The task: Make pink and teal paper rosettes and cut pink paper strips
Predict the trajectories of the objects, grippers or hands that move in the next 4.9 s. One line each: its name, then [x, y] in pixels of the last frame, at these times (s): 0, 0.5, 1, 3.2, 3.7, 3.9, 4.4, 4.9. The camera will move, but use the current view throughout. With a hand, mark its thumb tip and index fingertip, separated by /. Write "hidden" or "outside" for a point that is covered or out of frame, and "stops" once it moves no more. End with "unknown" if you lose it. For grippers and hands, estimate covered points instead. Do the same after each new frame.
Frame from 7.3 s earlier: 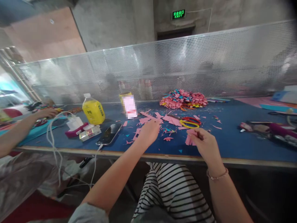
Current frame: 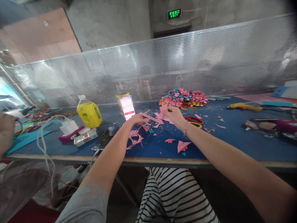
right hand: [162, 111]/[163, 114] [163, 110]/[165, 113] [162, 110]/[165, 112] [164, 114]/[169, 114] [162, 114]/[163, 113] [160, 111]/[161, 111] [161, 109]/[163, 109] [165, 109]/[166, 104]

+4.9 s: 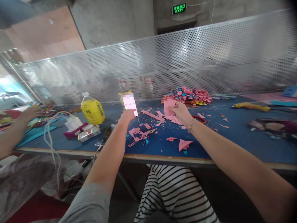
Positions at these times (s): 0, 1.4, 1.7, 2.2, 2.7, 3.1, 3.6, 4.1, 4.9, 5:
bunch of pink paper pieces: [169, 108] [173, 107] [169, 111] [165, 112] [162, 111] [142, 104] [148, 113] [149, 114] [150, 111] [150, 111]
left hand: [135, 117]/[136, 116] [155, 119]/[155, 119] [155, 120]/[157, 120] [161, 114]/[162, 112] [165, 113]/[162, 111] [142, 107]/[140, 105] [146, 115]/[143, 109] [148, 116]/[145, 110] [149, 108]/[150, 109] [149, 107]/[150, 109]
right hand: [167, 107]/[168, 102] [172, 107]/[171, 106] [167, 112]/[168, 112] [163, 112]/[162, 110] [160, 112]/[161, 111] [158, 111]/[158, 111] [158, 116]/[158, 118] [161, 116]/[160, 117] [154, 111]/[147, 108] [153, 113]/[147, 111]

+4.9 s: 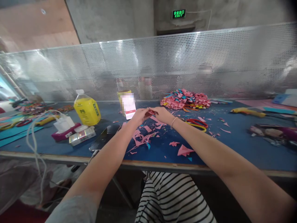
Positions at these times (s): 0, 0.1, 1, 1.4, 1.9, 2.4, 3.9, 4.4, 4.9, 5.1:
bunch of pink paper pieces: [151, 113] [151, 113] [152, 114] [152, 113] [152, 112] [153, 111] [153, 112] [156, 116] stops
left hand: [150, 109]/[152, 111] [150, 108]/[151, 111] [150, 116]/[150, 114] [152, 112]/[151, 112] [156, 112]/[152, 110] [155, 112]/[153, 107] [154, 113]/[151, 109] [156, 119]/[156, 117] unknown
right hand: [155, 113]/[148, 110] [154, 115]/[147, 113] [158, 118]/[163, 121] [155, 111]/[157, 110] [153, 113]/[156, 111] [155, 108]/[155, 114] [180, 108]/[182, 107] [200, 121]/[203, 122] stops

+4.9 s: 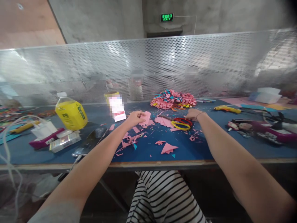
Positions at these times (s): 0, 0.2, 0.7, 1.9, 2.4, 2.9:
bunch of pink paper pieces: [145, 117] [145, 118] [152, 116] [144, 114] [151, 117] [151, 115]
right hand: [185, 118]/[187, 119] [186, 118]/[187, 119] [155, 114]/[159, 112] [168, 126]/[170, 124] [153, 113]/[157, 114] [152, 114]/[156, 112]

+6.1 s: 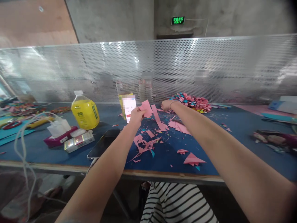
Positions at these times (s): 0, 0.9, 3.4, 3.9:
bunch of pink paper pieces: [146, 109] [161, 113] [158, 112] [151, 113]
left hand: [148, 111]/[145, 110] [165, 117]/[160, 113] [163, 116]/[158, 112] [154, 115]/[150, 111]
right hand: [164, 112]/[163, 110] [165, 118]/[167, 116] unknown

